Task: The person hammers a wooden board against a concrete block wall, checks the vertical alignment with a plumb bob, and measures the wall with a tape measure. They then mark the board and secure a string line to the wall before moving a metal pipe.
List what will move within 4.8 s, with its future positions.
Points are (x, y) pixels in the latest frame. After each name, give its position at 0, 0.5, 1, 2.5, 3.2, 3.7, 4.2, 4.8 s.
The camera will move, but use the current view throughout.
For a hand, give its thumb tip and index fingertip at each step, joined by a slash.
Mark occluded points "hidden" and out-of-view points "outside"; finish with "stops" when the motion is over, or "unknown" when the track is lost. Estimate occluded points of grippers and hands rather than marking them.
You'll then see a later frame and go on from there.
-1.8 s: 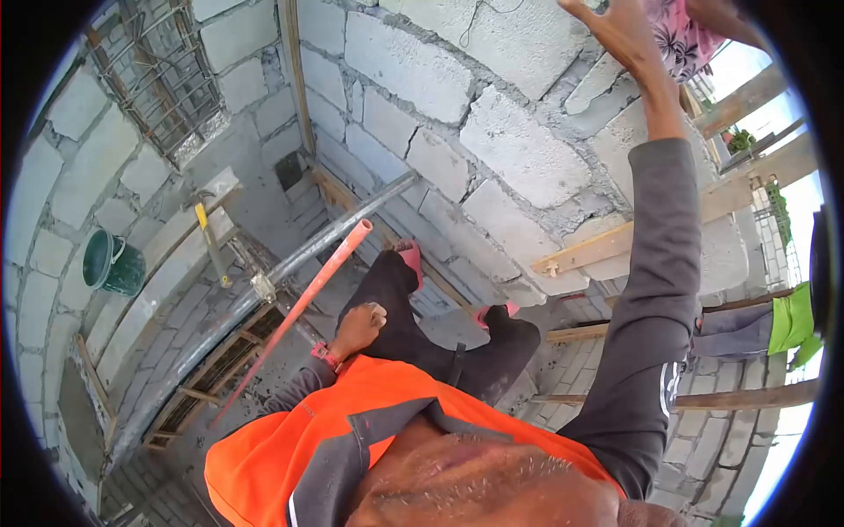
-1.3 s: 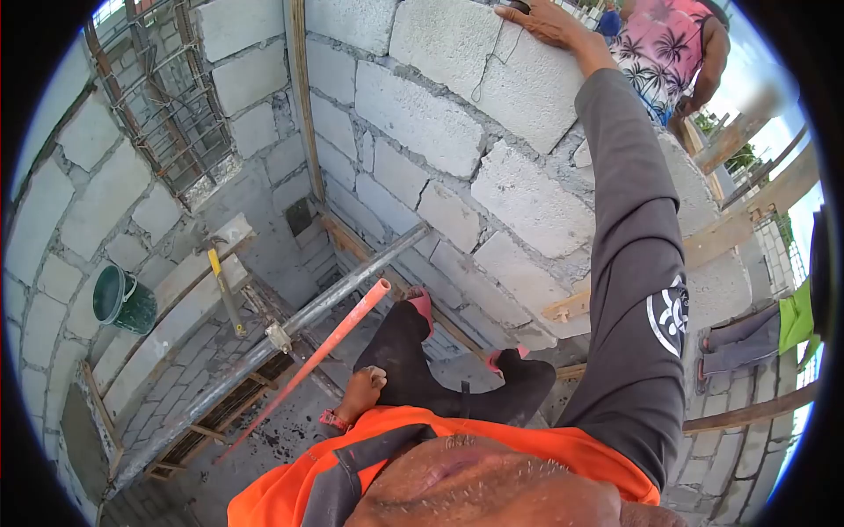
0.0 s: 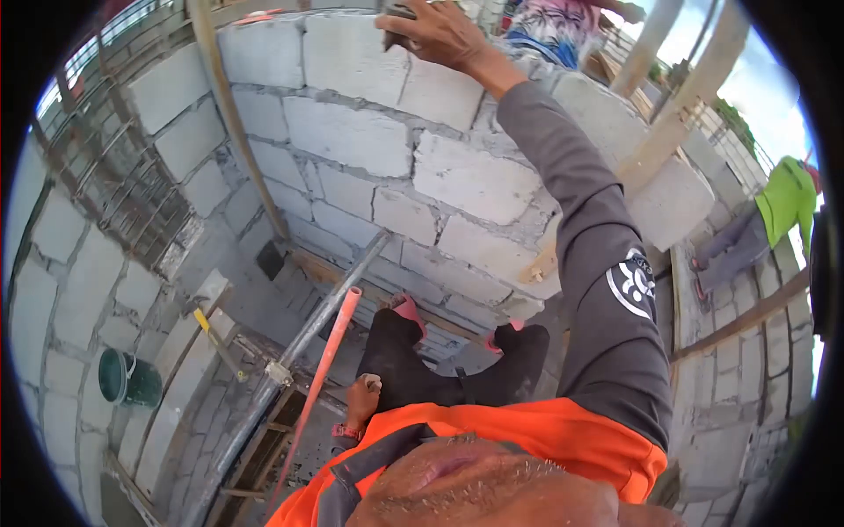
metal plumb bob with string: (397, 29) (589, 302) (536, 384) (714, 138) hidden hidden hidden hidden
left hand: (380, 384)/(380, 381) (381, 375)/(381, 376) (502, 354)/(500, 361) (407, 348)/(407, 346) (402, 346)/(403, 345) (377, 360)/(377, 359) (335, 416)/(340, 421) (257, 409)/(259, 414)
right hand: (392, 32)/(373, 24) (590, 286)/(600, 283) (529, 391)/(536, 379) (753, 123)/(718, 99) (688, 102)/(690, 98) (736, 119)/(737, 110) (510, 21)/(496, 3) (489, 46)/(482, 36)

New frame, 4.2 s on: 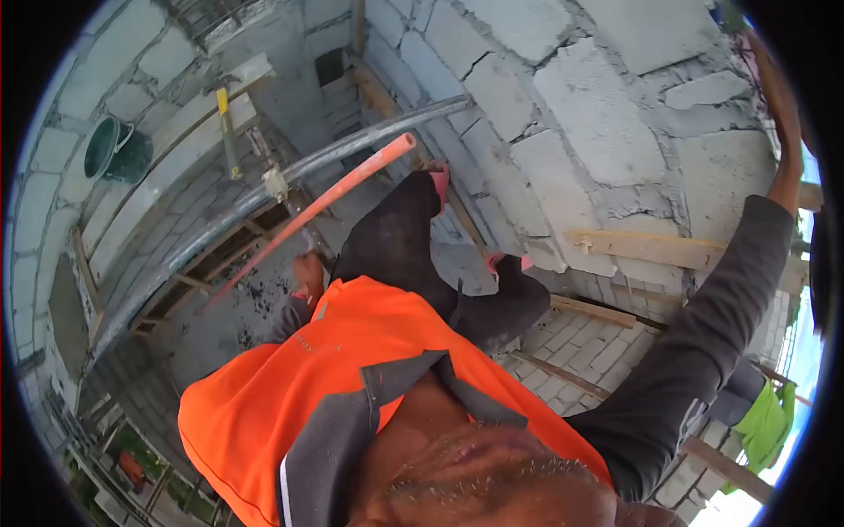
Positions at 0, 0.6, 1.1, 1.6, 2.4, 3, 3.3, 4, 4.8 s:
left hand: (310, 251)/(313, 258) (233, 218)/(233, 223) (226, 208)/(223, 208) (232, 202)/(226, 209) (228, 201)/(224, 208) (233, 192)/(227, 212) stops

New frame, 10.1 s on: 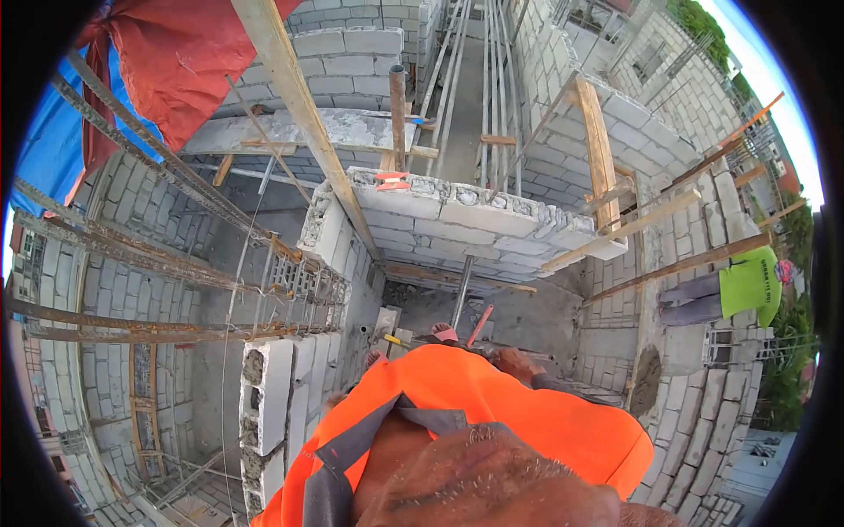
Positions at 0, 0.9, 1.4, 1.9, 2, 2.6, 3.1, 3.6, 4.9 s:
left hand: (347, 388)/(345, 383) (378, 379)/(378, 376) (380, 380)/(380, 378) (380, 380)/(381, 378) (381, 379)/(382, 377) (379, 376)/(380, 375) (377, 377)/(378, 376) (374, 377)/(376, 376) (348, 400)/(352, 400)
right hand: (481, 351)/(483, 351) (432, 331)/(434, 329) (432, 329)/(436, 331) (433, 328)/(436, 329) (434, 328)/(437, 329) (432, 330)/(435, 330) stops

